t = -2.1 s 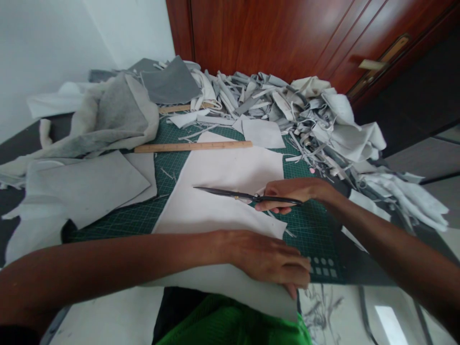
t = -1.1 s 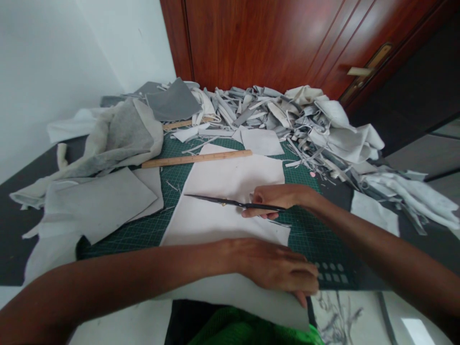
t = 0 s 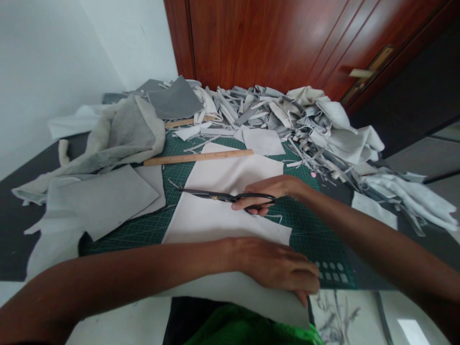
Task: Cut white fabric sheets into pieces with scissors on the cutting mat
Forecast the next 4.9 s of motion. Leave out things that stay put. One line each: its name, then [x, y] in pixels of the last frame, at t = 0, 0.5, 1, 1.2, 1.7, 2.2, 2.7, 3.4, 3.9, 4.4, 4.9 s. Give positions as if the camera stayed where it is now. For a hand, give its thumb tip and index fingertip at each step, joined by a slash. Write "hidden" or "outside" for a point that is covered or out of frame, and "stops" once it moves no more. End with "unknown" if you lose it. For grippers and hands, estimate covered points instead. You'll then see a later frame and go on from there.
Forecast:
black tailor's scissors: [224, 197] [219, 195] [217, 195] [216, 196] [216, 197] [215, 197] [232, 189] [333, 156] [322, 153] [309, 161] [284, 177]
white fabric sheet: [230, 247] [229, 248] [230, 248] [230, 248] [228, 247] [227, 248] [227, 246] [226, 248] [253, 237] [252, 229] [254, 225]
left hand: [307, 303]/[296, 299] [308, 301]/[297, 297] [307, 302]/[298, 296] [307, 303]/[298, 296] [306, 302]/[300, 294] [305, 300]/[300, 292] [316, 320]/[304, 318] [192, 200]/[183, 203] [260, 178]/[246, 185] [269, 170]/[266, 181] [267, 167]/[269, 174]
right hand: [229, 211]/[256, 213] [224, 201]/[249, 215] [221, 204]/[249, 216] [220, 210]/[249, 218] [219, 210]/[251, 219] [219, 211]/[252, 221] [245, 202]/[257, 220] [322, 163]/[298, 178] [300, 175]/[295, 181] [300, 173]/[304, 177] [291, 185]/[300, 183]

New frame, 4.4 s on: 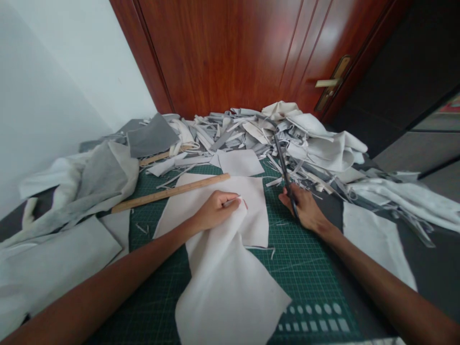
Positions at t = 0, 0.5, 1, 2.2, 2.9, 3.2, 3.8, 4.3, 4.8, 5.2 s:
black tailor's scissors: [287, 181] [265, 200] [261, 204] [260, 205] [268, 194] [260, 208] [258, 206] stops
left hand: [242, 201]/[244, 211] [239, 198]/[245, 204] [236, 201]/[242, 208] [239, 203]/[242, 211] [238, 197]/[233, 211] [237, 202]/[230, 212] [241, 205]/[235, 215] stops
right hand: [279, 196]/[286, 198] [274, 209]/[282, 206] [276, 212]/[281, 208] [273, 208]/[282, 205] [279, 206]/[285, 206] [273, 212]/[280, 209] [273, 213]/[279, 209] [274, 212]/[280, 209] [276, 210]/[282, 208] [276, 209]/[284, 210]

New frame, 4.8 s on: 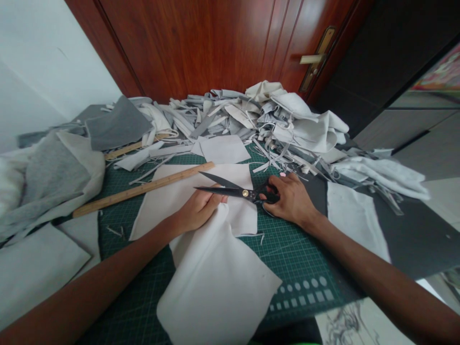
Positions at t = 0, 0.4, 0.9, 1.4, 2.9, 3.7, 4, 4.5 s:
black tailor's scissors: [246, 194] [245, 192] [248, 193] [246, 194] [255, 189] [259, 183] [257, 189] [256, 189]
left hand: [223, 192]/[221, 206] [224, 190]/[220, 205] [225, 191]/[221, 206] [224, 192]/[221, 205] [231, 193]/[229, 184] [234, 204]/[236, 199] [233, 197]/[238, 193] [228, 197]/[232, 192]
right hand: [264, 196]/[270, 194] [263, 195]/[272, 196] [262, 199]/[269, 194] [260, 198]/[268, 193] [272, 189]/[278, 183] stops

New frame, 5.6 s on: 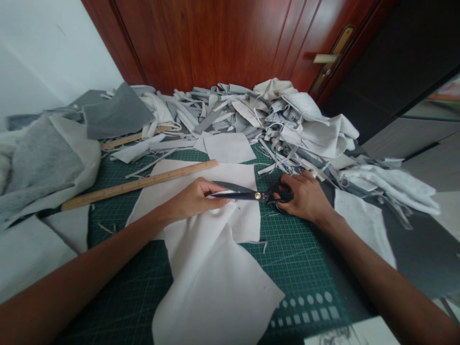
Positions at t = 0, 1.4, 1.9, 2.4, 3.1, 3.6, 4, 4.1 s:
left hand: [230, 206]/[235, 202] [229, 204]/[234, 203] [229, 203]/[233, 202] [229, 205]/[231, 203] [228, 206]/[229, 205] [227, 213]/[228, 207] stops

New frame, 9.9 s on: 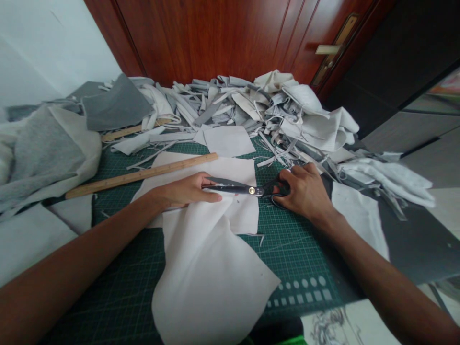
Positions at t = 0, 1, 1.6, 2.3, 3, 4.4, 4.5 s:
black tailor's scissors: [252, 191] [251, 189] [330, 138] [253, 190] [264, 183] [255, 191] [255, 192]
white fabric sheet: [211, 265] [210, 264] [209, 256] [208, 259] [208, 260] [213, 249] [213, 250]
left hand: [225, 203]/[226, 191] [226, 202]/[231, 191] [229, 198]/[236, 196] [229, 201]/[234, 192] [226, 203]/[236, 192] [222, 200]/[236, 197] [222, 201]/[236, 197]
right hand: [276, 187]/[280, 184] [275, 188]/[280, 189] [303, 163]/[302, 179] [270, 195]/[272, 188] [282, 181]/[286, 174] [277, 187]/[280, 184] [277, 187]/[281, 185]

